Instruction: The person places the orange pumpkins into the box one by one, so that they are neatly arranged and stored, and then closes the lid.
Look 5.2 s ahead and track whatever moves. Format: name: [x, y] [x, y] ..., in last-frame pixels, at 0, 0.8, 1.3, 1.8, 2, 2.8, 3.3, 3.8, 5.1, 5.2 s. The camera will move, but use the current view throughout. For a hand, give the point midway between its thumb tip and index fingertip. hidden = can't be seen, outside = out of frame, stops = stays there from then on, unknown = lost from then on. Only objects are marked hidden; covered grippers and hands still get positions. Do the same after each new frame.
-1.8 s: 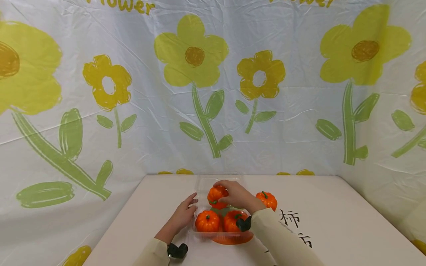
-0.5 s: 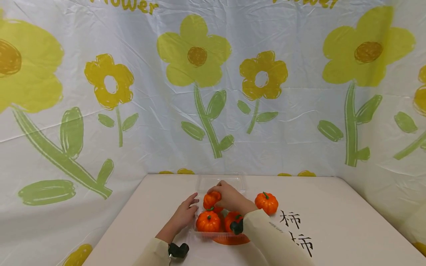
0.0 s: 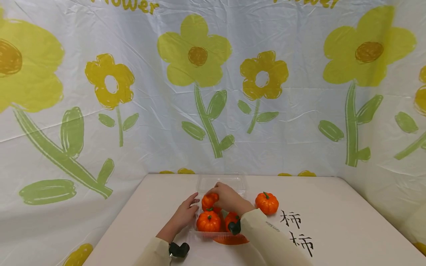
right hand: [211, 203] [212, 202] [216, 200] [222, 198] [226, 196] [244, 191] [255, 191] [262, 191] [267, 200] [267, 200]

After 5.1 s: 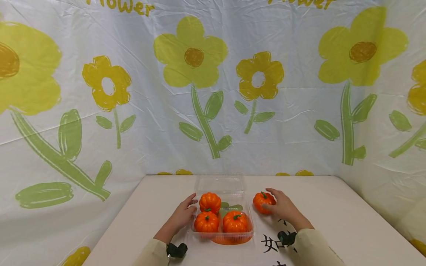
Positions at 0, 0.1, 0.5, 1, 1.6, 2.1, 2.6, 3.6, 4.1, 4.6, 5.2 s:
small orange pumpkin: [264, 203] [264, 203] [264, 203] [264, 203] [265, 202] [264, 200] [264, 197] [261, 193] [258, 191] [255, 190] [250, 188]
right hand: [265, 199] [265, 200] [264, 201] [264, 201] [265, 201] [264, 198] [263, 196] [261, 189] [260, 186] [257, 184] [252, 182]

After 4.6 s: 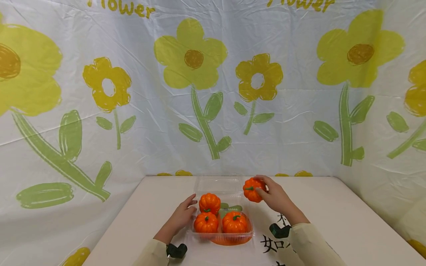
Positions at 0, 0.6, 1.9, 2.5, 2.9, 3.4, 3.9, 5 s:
small orange pumpkin: [254, 190] [250, 188] [239, 194] [235, 196] [234, 198] [233, 201] [233, 204] [234, 206]
right hand: [256, 184] [252, 183] [240, 192] [236, 195] [235, 198] [234, 201] stops

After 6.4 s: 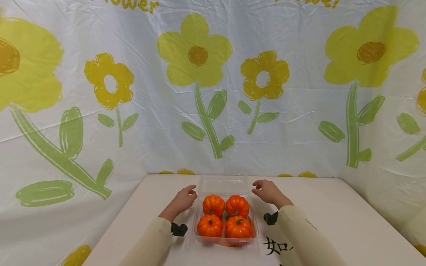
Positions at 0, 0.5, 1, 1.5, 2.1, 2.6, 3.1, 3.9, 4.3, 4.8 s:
small orange pumpkin: [214, 205] [214, 205] [214, 205] [214, 205] [214, 205] [214, 205] [214, 205] [215, 197] stops
small orange pumpkin: [238, 206] [238, 206] [238, 206] [238, 206] [238, 206] [238, 206] [238, 206] [238, 196] stops
clear plastic clamshell box: [226, 214] [226, 214] [225, 214] [225, 213] [225, 210] [226, 210] [226, 208] [226, 201] [226, 202] [227, 205]
left hand: [197, 192] [198, 191] [199, 191] [199, 189] [199, 182] [198, 172] [197, 170] [198, 174] [196, 179] [193, 187]
right hand: [254, 190] [254, 192] [252, 192] [253, 190] [253, 183] [255, 176] [255, 173] [256, 174] [256, 179] [258, 189]

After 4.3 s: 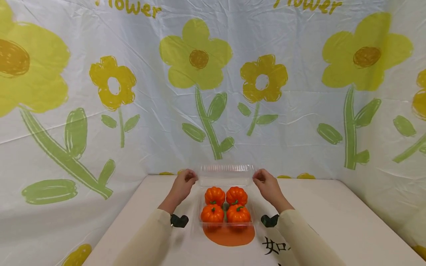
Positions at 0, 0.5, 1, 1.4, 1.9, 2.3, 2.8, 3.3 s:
left hand: [196, 179] [193, 187] [195, 195] [195, 202] [196, 208] [197, 214] [198, 215] unknown
right hand: [255, 179] [257, 189] [260, 197] [258, 202] [258, 208] [257, 208] [258, 212] unknown

